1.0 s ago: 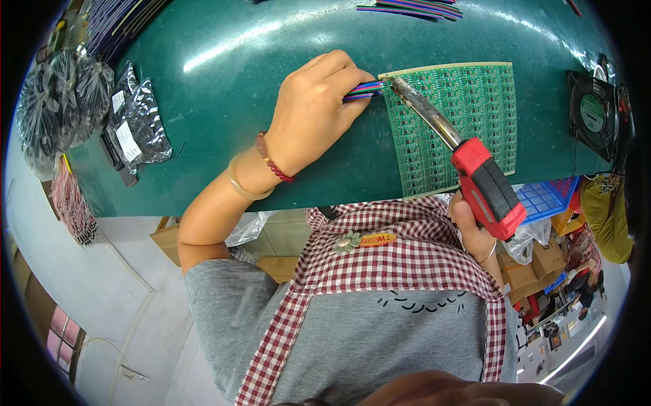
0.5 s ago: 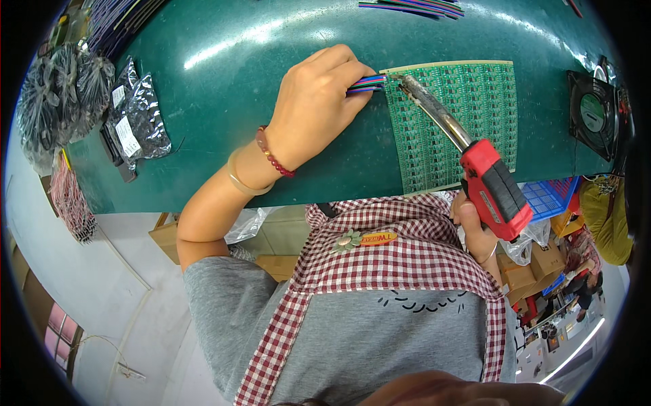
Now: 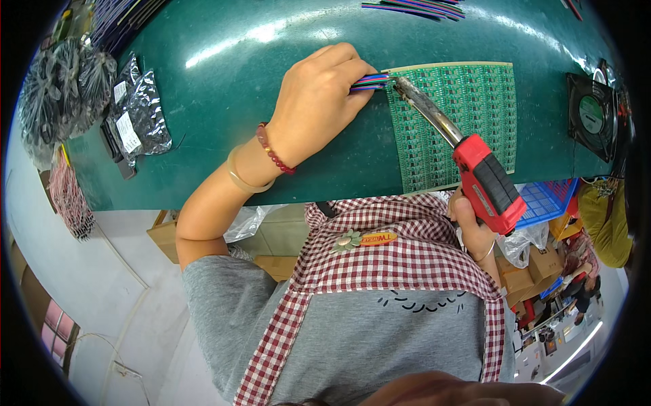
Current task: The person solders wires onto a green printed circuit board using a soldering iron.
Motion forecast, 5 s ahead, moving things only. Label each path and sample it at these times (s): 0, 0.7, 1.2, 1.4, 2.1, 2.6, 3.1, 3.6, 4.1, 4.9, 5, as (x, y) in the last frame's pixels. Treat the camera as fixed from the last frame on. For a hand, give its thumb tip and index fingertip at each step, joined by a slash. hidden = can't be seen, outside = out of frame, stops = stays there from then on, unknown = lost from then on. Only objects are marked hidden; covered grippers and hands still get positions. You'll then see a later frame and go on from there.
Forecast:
red and black soldering gun: (475, 163) (477, 163) (476, 162) (484, 166) (491, 163) (511, 156) (496, 163) (490, 163) (478, 162) (476, 163) (472, 163)
bunch of multicolored ribbon wires: (368, 83) (372, 81) (374, 82) (372, 81) (372, 81) (293, 105) (357, 85) (366, 95) stops
left hand: (364, 83)/(369, 73) (367, 82)/(369, 73) (367, 84)/(368, 74) (367, 83)/(366, 74) (367, 84)/(364, 76) (299, 106)/(294, 95) (361, 90)/(357, 80) (366, 100)/(361, 91) stops
right hand: (448, 204)/(452, 187) (450, 204)/(452, 189) (451, 203)/(452, 192) (453, 206)/(453, 195) (466, 199)/(468, 167) (495, 186)/(487, 156) (479, 199)/(472, 167) (467, 198)/(465, 168) (455, 199)/(455, 175) (454, 199)/(455, 179) (450, 200)/(450, 186)

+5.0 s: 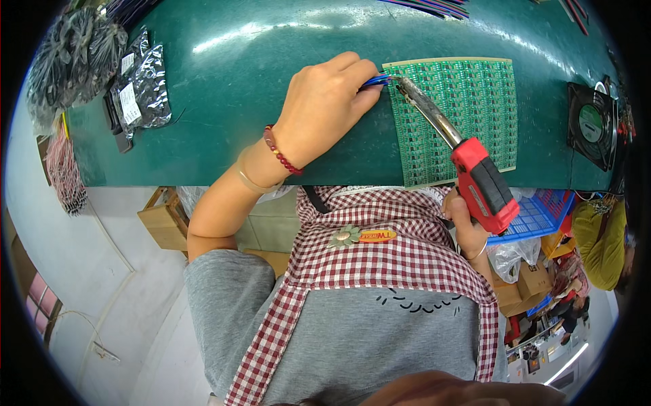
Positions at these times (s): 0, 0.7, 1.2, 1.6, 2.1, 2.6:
right hand: (447, 201)/(448, 188) (452, 201)/(457, 176) (447, 203)/(449, 188) (454, 202)/(455, 187) (447, 205)/(448, 193) (450, 203)/(453, 189)

